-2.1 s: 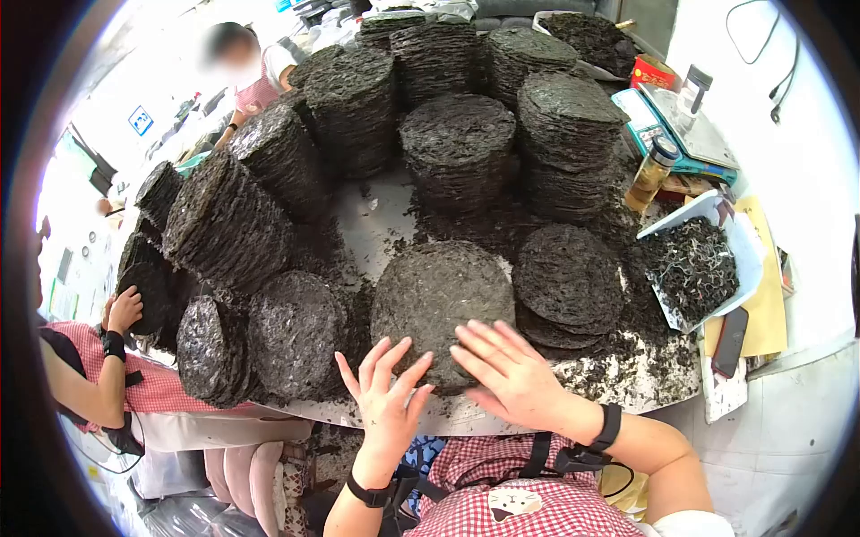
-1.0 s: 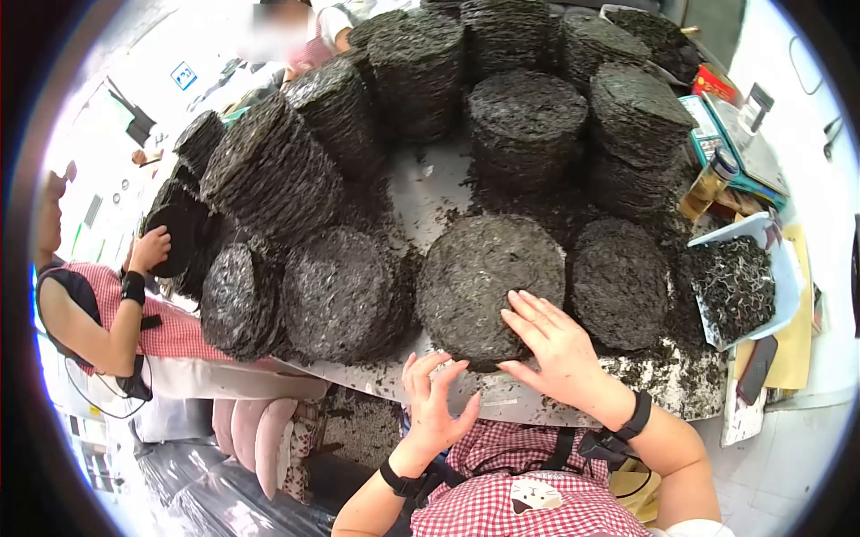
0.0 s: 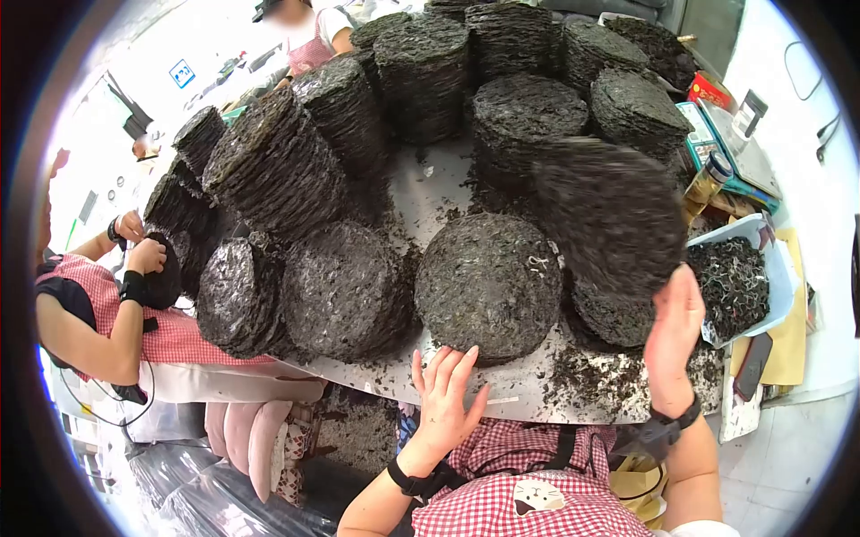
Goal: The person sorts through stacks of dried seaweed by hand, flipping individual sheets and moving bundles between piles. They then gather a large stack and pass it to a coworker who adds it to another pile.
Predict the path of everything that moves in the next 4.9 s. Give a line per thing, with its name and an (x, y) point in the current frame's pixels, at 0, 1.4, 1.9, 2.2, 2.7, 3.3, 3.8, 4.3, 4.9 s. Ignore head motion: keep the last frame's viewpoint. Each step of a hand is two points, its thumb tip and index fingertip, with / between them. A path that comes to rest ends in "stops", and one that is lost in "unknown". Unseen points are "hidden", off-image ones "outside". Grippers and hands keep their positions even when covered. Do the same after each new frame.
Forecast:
round dried seaweed sheet: (609, 217) (619, 280) (619, 280) (619, 280) hidden hidden hidden hidden hidden
round dried seaweed sheet: (486, 286) (486, 286) (486, 286) (494, 282) (627, 279) (625, 277) hidden hidden hidden
round dried seaweed sheet: hidden hidden hidden hidden (500, 285) (493, 298) (595, 221) (626, 281) hidden
round dried seaweed sheet: hidden hidden hidden hidden hidden hidden (493, 305) (493, 305) (599, 218)
left hand: (483, 389)/(473, 351) (506, 376)/(519, 338) (500, 371)/(506, 329) (465, 375)/(456, 343) (467, 362)/(476, 329) (483, 379)/(485, 342) (486, 380)/(477, 335) (486, 384)/(486, 351) (491, 380)/(481, 334)
right hand: (679, 273)/(662, 262) (747, 273)/(749, 266) (553, 359)/(552, 316) (541, 343)/(535, 322) (690, 299)/(681, 293) (529, 366)/(524, 340) (666, 268)/(651, 263) (676, 309)/(672, 302) (648, 285)/(645, 265)

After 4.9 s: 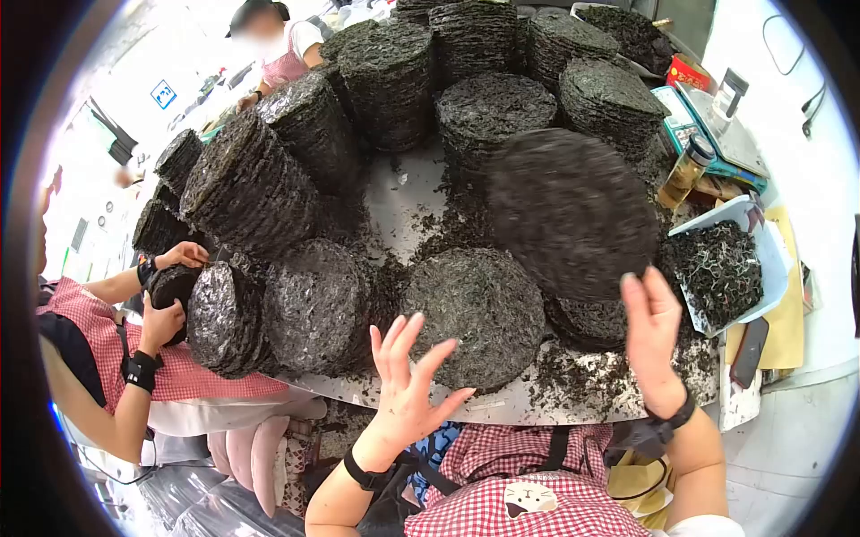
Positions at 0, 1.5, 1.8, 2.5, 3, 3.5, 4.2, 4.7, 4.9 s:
round dried seaweed sheet: hidden (464, 318) (464, 318) (440, 303) (435, 289) (574, 244) (609, 275) stops
round dried seaweed sheet: hidden hidden hidden hidden (509, 255) (619, 282) hidden hidden hidden
left hand: (467, 389)/(450, 345) (450, 392)/(447, 358) (454, 386)/(453, 355) (474, 373)/(431, 323) (432, 359)/(405, 320) (533, 317)/(543, 276) (420, 387)/(413, 375) (476, 368)/(445, 333) (492, 388)/(469, 329)
right hand: (625, 283)/(621, 262) (675, 311)/(676, 297) (535, 388)/(535, 348) (484, 388)/(480, 340) (559, 335)/(559, 305) (672, 325)/(666, 314) (560, 386)/(559, 351) (499, 394)/(504, 326) (500, 397)/(506, 325)

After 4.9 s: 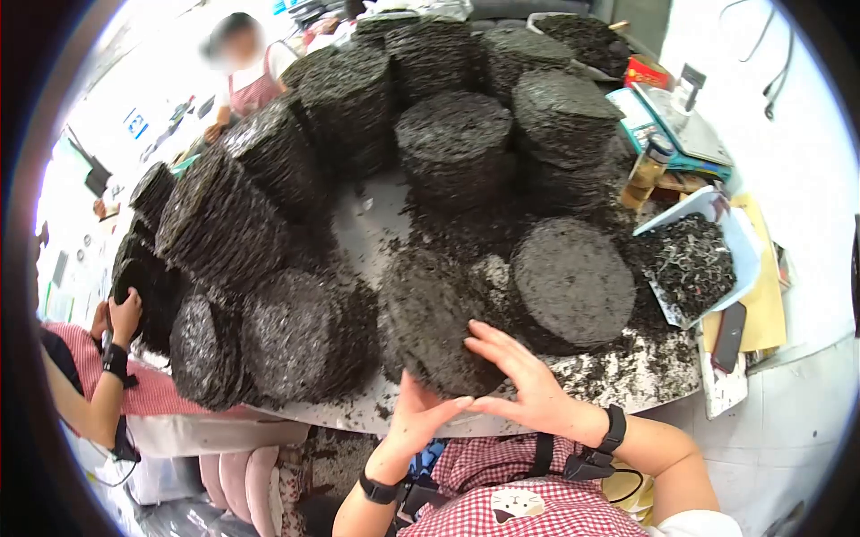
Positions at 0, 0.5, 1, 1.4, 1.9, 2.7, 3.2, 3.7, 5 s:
round dried seaweed sheet: (437, 322) (420, 331) (442, 333) (437, 329) (586, 277) hidden hidden hidden hidden
round dried seaweed sheet: hidden (527, 264) (589, 277) (589, 277) hidden hidden hidden hidden hidden
round dried seaweed sheet: hidden hidden hidden hidden (470, 287) (576, 279) hidden hidden hidden
stack of dried seaweed sheets: hidden hidden hidden hidden hidden (613, 273) (609, 273) (617, 278) (425, 247)
left hand: (466, 401)/(438, 347) (440, 410)/(409, 366) (481, 421)/(464, 372) (478, 412)/(455, 365) (431, 341)/(397, 316) (545, 287)/(499, 250) (518, 258)/(539, 268) (534, 266)/(506, 269) (311, 402)/(227, 358)
right hand: (473, 409)/(472, 340) (589, 319)/(578, 326) (520, 415)/(519, 367) (508, 403)/(496, 373) (642, 320)/(637, 314) (655, 278)/(638, 276) (645, 275)/(616, 284) (657, 276)/(614, 285) (598, 239)/(547, 238)

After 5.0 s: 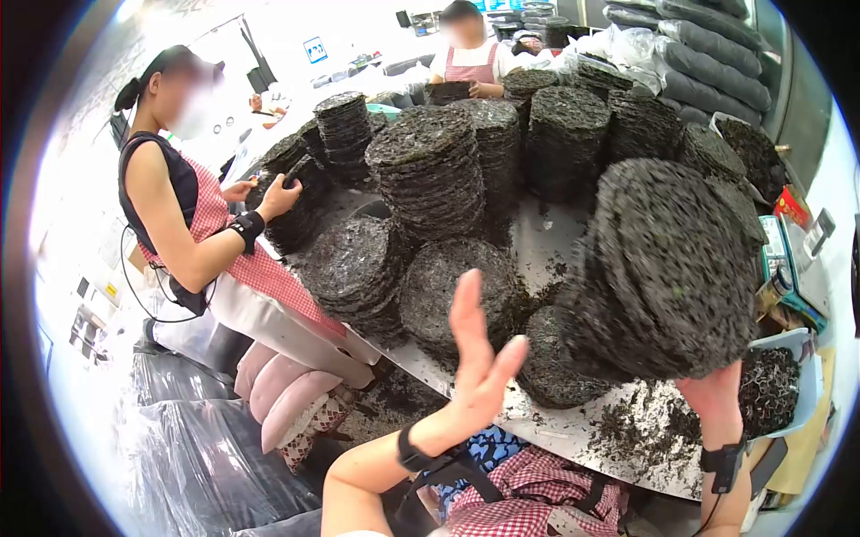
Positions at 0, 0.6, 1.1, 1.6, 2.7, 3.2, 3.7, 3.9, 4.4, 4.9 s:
stack of dried seaweed sheets: (658, 271) (394, 226) (342, 256) (329, 282) (329, 282) (396, 286) (388, 277) (387, 272) (386, 277) (388, 286)
left hand: (515, 342)/(463, 274) (382, 347)/(335, 309) (397, 319)/(324, 282) (409, 331)/(384, 290) (343, 348)/(371, 369) (437, 374)/(423, 308) (397, 342)/(385, 288) (390, 325)/(373, 276) (384, 334)/(360, 296) (396, 342)/(370, 297)
right hand: (728, 323)/(696, 310) (529, 246)/(487, 252) (492, 282)/(477, 279) (533, 293)/(523, 314) (450, 285)/(471, 300) (514, 279)/(507, 274) (491, 306)/(498, 300) (487, 306)/(492, 298) (496, 323)/(496, 310) (537, 400)/(548, 351)

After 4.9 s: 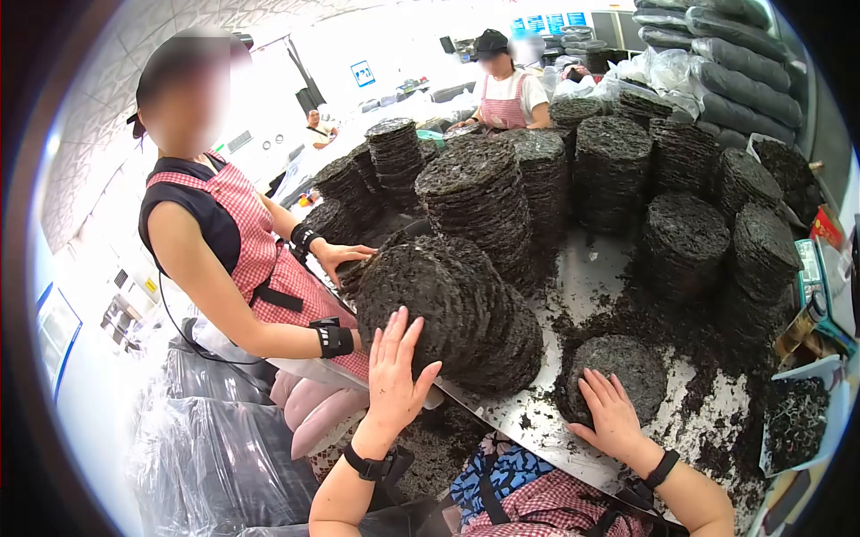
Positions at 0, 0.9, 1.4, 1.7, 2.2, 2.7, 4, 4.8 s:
stack of dried seaweed sheets: (437, 311) (433, 354) (414, 365) (419, 372) (423, 353) (512, 330) (548, 322) (564, 309)
stack of dried seaweed sheets: (504, 346) (504, 346) (504, 346) (504, 346) (504, 346) (504, 346) (504, 346) (601, 269)
left hand: (439, 365)/(418, 321) (439, 373)/(413, 347) (406, 399)/(375, 373) (362, 389)/(376, 384) (387, 396)/(391, 385) (401, 386)/(423, 381) (485, 406)/(465, 377) (494, 387)/(492, 345)
right hand: (571, 428)/(585, 381) (605, 442)/(622, 390) (467, 391)/(458, 359) (477, 391)/(467, 364) (438, 393)/(423, 352) (437, 407)/(438, 373) (589, 375)/(597, 364) (662, 287)/(657, 295)

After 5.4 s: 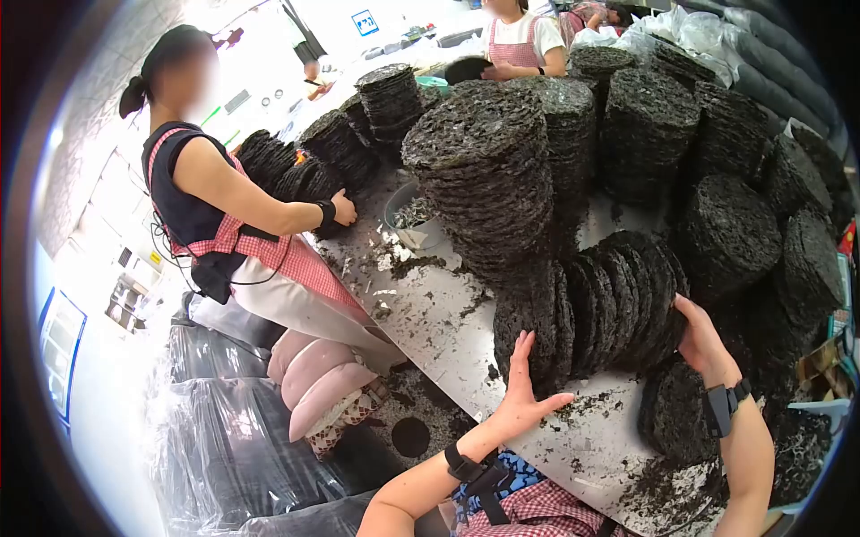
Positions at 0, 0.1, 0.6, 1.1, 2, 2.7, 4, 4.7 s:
stack of dried seaweed sheets: (589, 311) (585, 315) (551, 375) (549, 379) (570, 385) (560, 390) (565, 370) (407, 374)
stack of dried seaweed sheets: (638, 298) (635, 304) (597, 384) (602, 400) (610, 395) (596, 402) (606, 386) hidden
left hand: (570, 399)/(527, 333) (566, 401)/(520, 335) (505, 415)/(456, 359) (476, 399)/(448, 335) (519, 446)/(497, 372) (516, 417)/(489, 350) (519, 413)/(495, 366) (378, 430)/(413, 414)
right hand: (678, 296)/(664, 293) (675, 304)/(665, 297) (628, 380)/(639, 346) (644, 401)/(654, 345) (629, 404)/(642, 382) (629, 434)/(636, 369) (597, 431)/(636, 372) (443, 446)/(389, 407)

